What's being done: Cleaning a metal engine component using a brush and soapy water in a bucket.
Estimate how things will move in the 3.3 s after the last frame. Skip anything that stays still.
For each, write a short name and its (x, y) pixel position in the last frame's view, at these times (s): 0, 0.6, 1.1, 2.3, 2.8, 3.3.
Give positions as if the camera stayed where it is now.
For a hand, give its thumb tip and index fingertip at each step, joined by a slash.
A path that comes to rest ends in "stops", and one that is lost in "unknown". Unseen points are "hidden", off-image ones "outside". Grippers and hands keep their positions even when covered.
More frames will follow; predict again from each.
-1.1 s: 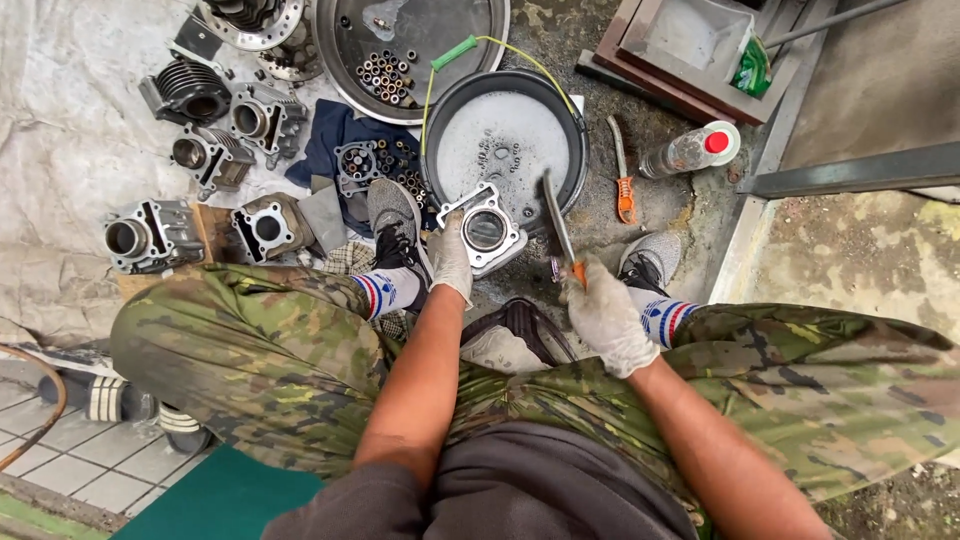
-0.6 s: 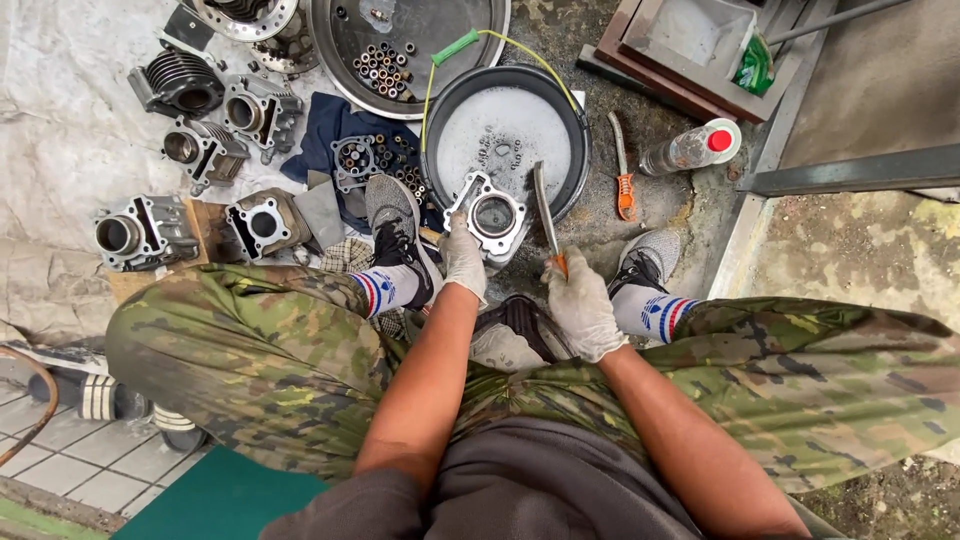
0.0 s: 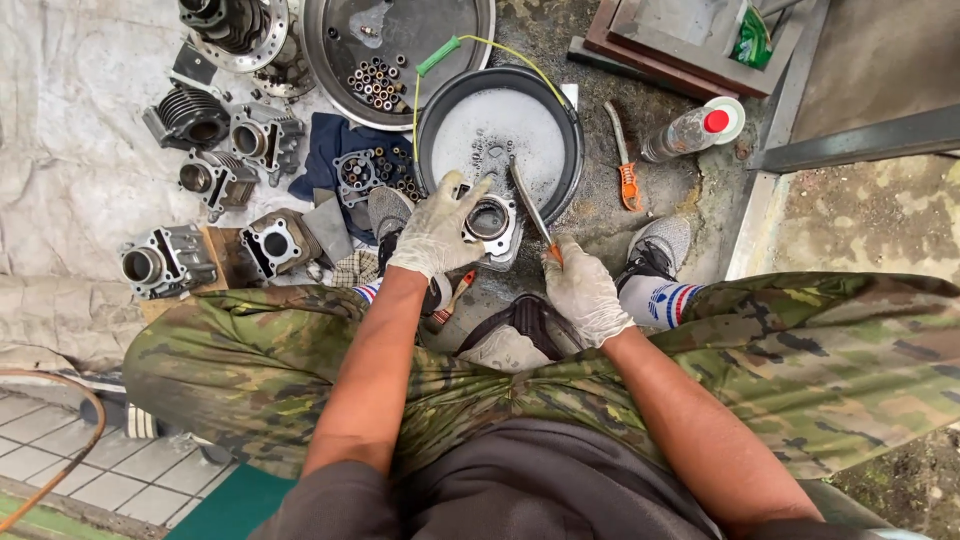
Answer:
wire brush with orange handle: (535, 219) (560, 197) (539, 219) (547, 238) (528, 226) (549, 207)
left hand: (477, 248)/(488, 176) (500, 269)/(489, 191) (506, 263)/(486, 186) (512, 260)/(489, 192) (509, 260)/(490, 192) (512, 271)/(476, 208)
right hand: (546, 258)/(552, 245) (567, 241)/(580, 222) (544, 262)/(541, 231) (562, 280)/(557, 241) (539, 269)/(531, 226) (549, 249)/(552, 221)

